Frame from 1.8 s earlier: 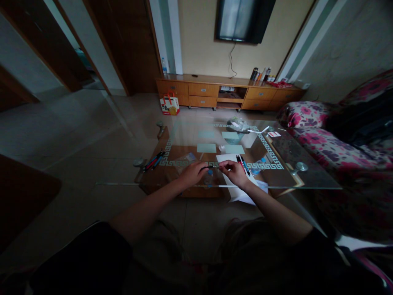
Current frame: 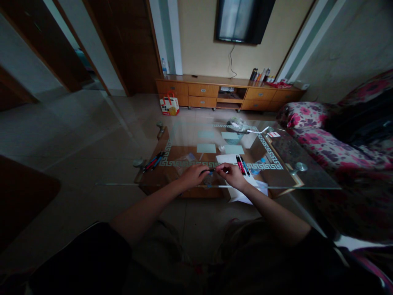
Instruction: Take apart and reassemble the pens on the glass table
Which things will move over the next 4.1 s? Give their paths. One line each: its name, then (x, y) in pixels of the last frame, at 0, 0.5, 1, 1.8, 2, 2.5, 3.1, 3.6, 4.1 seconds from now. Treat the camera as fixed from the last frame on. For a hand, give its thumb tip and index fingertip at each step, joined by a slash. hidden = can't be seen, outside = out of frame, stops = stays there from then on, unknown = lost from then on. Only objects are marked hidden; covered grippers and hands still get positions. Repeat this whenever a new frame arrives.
left hand: (209, 173)/(210, 173) (210, 175)/(211, 174) (209, 173)/(210, 172) (209, 174)/(211, 172) (209, 173)/(210, 172) (208, 175)/(209, 174) (208, 174)/(210, 171) (209, 177)/(214, 170) (210, 184)/(215, 172)
right hand: (218, 170)/(217, 170) (217, 171)/(218, 177) (216, 172)/(217, 171) (217, 170)/(219, 175) (217, 170)/(217, 172) (217, 169)/(219, 175) (218, 167)/(218, 174) (224, 161)/(225, 165) (222, 162)/(220, 161)

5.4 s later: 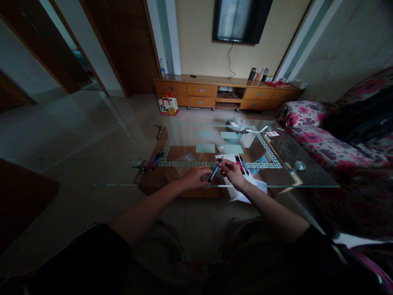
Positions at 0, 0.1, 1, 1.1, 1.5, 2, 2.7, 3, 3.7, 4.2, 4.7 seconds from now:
blue and black pen: (215, 171) (215, 171) (212, 166) (212, 166) (213, 163) (239, 154) (244, 165) stops
right hand: (220, 164)/(218, 163) (219, 164)/(218, 162) (212, 176)/(216, 168) (211, 177)/(215, 169) (212, 176)/(216, 169) (241, 160)/(241, 159) (252, 169)/(252, 166) (252, 169)/(251, 166) (248, 169)/(247, 168) (247, 169)/(246, 168) (245, 168)/(245, 169)

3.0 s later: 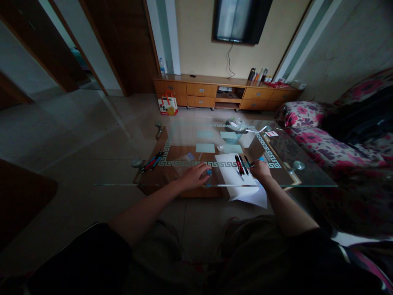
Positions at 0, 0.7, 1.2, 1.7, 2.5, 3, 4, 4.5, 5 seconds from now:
blue and black pen: (152, 161) (152, 161) (152, 161) (152, 161) (152, 161) (156, 158) (162, 152) (202, 159) (210, 171)
left hand: (208, 177)/(212, 171) (208, 176)/(212, 172) (208, 176)/(212, 172) (208, 176)/(212, 172) (208, 177)/(212, 173) (170, 156)/(170, 153) (159, 156)/(159, 153) (199, 162)/(199, 161) (208, 173)/(209, 171)
right hand: (252, 169)/(251, 165) (248, 169)/(247, 168) (247, 168)/(246, 168) (245, 168)/(245, 168) (244, 168)/(245, 166) (246, 165)/(248, 163) (254, 156)/(252, 155) (219, 162)/(217, 164) (216, 164)/(217, 175)

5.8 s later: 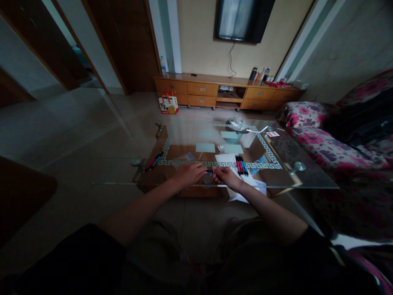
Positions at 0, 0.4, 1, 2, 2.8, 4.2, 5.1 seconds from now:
right hand: (214, 167)/(214, 178) (213, 168)/(214, 178) (213, 169)/(213, 178) (212, 174)/(213, 177) (214, 169)/(215, 176) (218, 168)/(218, 171) (234, 168)/(233, 169)

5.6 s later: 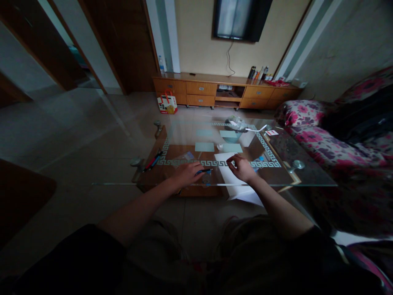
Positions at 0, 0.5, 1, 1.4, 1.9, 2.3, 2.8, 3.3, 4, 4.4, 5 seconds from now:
right hand: (229, 164)/(227, 163) (210, 172)/(213, 180) (210, 173)/(212, 180) (211, 172)/(214, 180) (212, 172)/(214, 180) (212, 172)/(214, 179) (212, 172)/(214, 179) (212, 174)/(213, 177) (212, 174)/(213, 175) (212, 174)/(213, 174) (213, 174)/(213, 171)

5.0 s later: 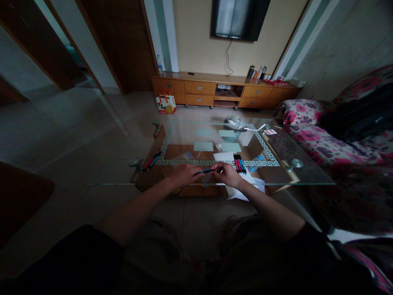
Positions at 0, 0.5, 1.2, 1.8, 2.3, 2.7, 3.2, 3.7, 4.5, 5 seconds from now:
black pen grip section: (216, 169) (216, 168) (228, 158) (233, 166) stops
right hand: (211, 173)/(211, 170) (212, 172)/(211, 169) (231, 157)/(231, 156) (236, 166)/(234, 163) (236, 167)/(233, 163) (236, 168)/(233, 162) (215, 169)/(212, 167) (211, 173)/(212, 176) stops

